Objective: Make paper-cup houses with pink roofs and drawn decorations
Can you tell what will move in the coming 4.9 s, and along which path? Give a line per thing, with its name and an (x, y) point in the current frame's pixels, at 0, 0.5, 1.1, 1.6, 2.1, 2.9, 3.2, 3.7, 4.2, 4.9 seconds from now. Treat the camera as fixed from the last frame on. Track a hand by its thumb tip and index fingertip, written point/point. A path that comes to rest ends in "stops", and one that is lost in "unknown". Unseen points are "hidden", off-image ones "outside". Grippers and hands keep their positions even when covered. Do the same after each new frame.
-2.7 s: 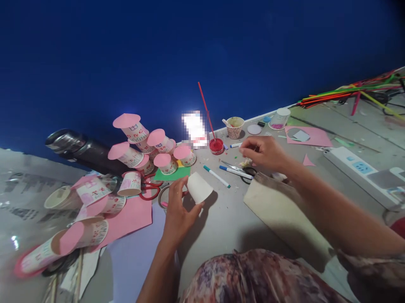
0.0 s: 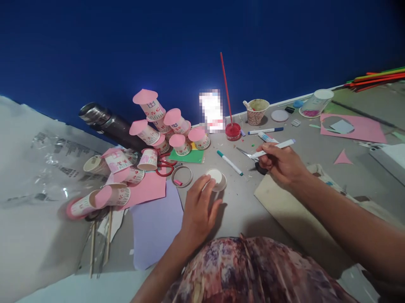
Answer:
white paper cup: (216, 179) (210, 169) (212, 172) (211, 170) (208, 172) (212, 177) stops
white marker with lavender tip: (272, 149) (268, 149) (264, 152) (251, 132) (243, 156) (239, 171) (238, 173) (237, 176) (238, 172) (238, 173)
left hand: (215, 197)/(212, 179) (212, 179)/(199, 156) (212, 184)/(200, 161) (213, 182)/(197, 158) (209, 186)/(196, 160) (212, 191)/(206, 164) stops
right hand: (258, 147)/(260, 151) (255, 149)/(260, 153) (253, 149)/(258, 153) (241, 120)/(244, 130) (226, 161)/(228, 164) (227, 174)/(226, 177) (225, 176)/(225, 178) (225, 180)/(225, 182) (226, 175)/(226, 177) (225, 176)/(226, 178)

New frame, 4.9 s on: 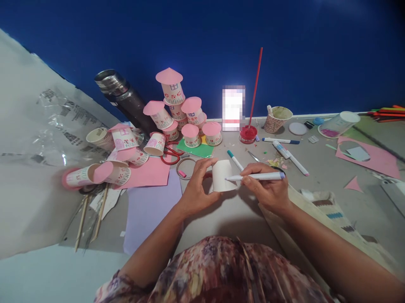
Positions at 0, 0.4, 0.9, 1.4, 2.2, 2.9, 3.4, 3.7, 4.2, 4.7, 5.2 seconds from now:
white marker with lavender tip: (256, 177) (255, 179) (255, 179) (258, 177) (261, 174) (265, 173) (264, 174) (267, 174) stops
right hand: (241, 177)/(241, 179) (241, 178)/(240, 181) (241, 177)/(240, 179) (244, 175)/(243, 177) (247, 173)/(246, 175) (250, 171)/(249, 173) (250, 171)/(248, 174) (253, 170)/(250, 173) (255, 170)/(251, 176) (255, 172)/(253, 182) (256, 171)/(254, 180)

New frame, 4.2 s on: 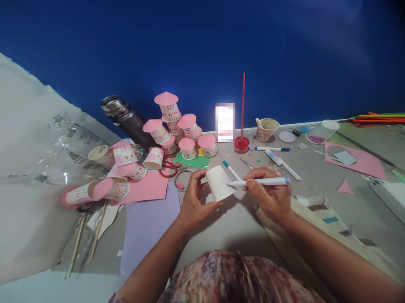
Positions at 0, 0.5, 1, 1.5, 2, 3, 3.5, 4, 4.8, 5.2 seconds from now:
white paper cup: (220, 183) (219, 183) (221, 185) (223, 186) (224, 188) stops
left hand: (224, 203)/(209, 173) (223, 202)/(208, 172) (224, 204)/(211, 173) (224, 205)/(213, 174) (225, 208)/(215, 176) stops

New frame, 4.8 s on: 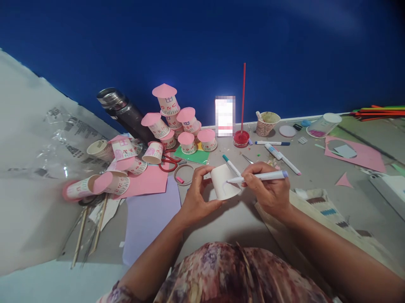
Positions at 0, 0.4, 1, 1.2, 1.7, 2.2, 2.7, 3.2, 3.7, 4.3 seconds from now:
right hand: (245, 172)/(244, 182) (248, 170)/(247, 180) (249, 169)/(248, 180) (248, 170)/(247, 180) (249, 171)/(249, 181) (248, 173)/(249, 184) (240, 183)/(241, 192) stops

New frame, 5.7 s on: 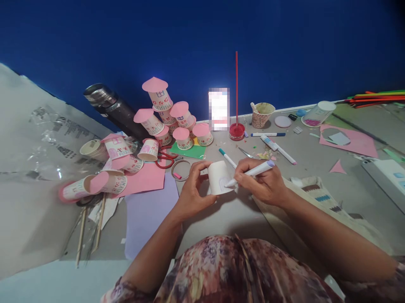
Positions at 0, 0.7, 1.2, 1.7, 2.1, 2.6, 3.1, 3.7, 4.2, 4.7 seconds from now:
white paper cup: (220, 178) (220, 178) (220, 178) (219, 175) (215, 170) (216, 173) (211, 174) (212, 176) stops
white marker with lavender tip: (251, 173) (251, 168) (247, 172) (248, 167) (261, 150) (234, 160) (238, 158) (245, 168) stops
left hand: (219, 195)/(213, 165) (219, 195)/(213, 166) (220, 194)/(213, 166) (220, 189)/(209, 161) (213, 187)/(205, 159) (217, 192)/(206, 161) (216, 191)/(206, 160) (212, 193)/(208, 162) stops
right hand: (235, 174)/(237, 182) (237, 170)/(238, 178) (231, 173)/(235, 180) (234, 166)/(238, 175) (249, 145)/(241, 147) (225, 190)/(222, 154) (230, 181)/(227, 151) (234, 174)/(227, 170) (234, 175)/(227, 172) (232, 175)/(225, 172)

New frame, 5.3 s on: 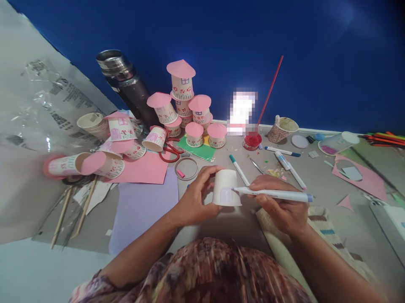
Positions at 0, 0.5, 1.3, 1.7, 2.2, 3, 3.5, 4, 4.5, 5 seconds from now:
white paper cup: (226, 188) (227, 189) (226, 189) (226, 188) (225, 187) (224, 184) (225, 186) (221, 175) (219, 171) (219, 171)
white marker with lavender tip: (273, 194) (270, 194) (272, 195) (273, 196) (274, 199) (270, 192) (271, 193) (256, 169) (249, 164) (246, 171)
left hand: (223, 209)/(225, 170) (225, 212)/(226, 172) (224, 211)/(225, 172) (223, 210)/(225, 172) (224, 208)/(224, 170) (221, 201)/(223, 169) (223, 203)/(225, 170) (219, 191)/(214, 161) (218, 184)/(208, 160) (219, 182)/(208, 159)
right hand: (254, 195)/(248, 189) (252, 196)/(245, 192) (254, 196)/(248, 193) (255, 197)/(248, 195) (255, 202)/(249, 202) (252, 192)/(246, 191) (252, 191)/(246, 190) (249, 171)/(245, 161) (242, 177)/(241, 159) (269, 161)/(265, 164)

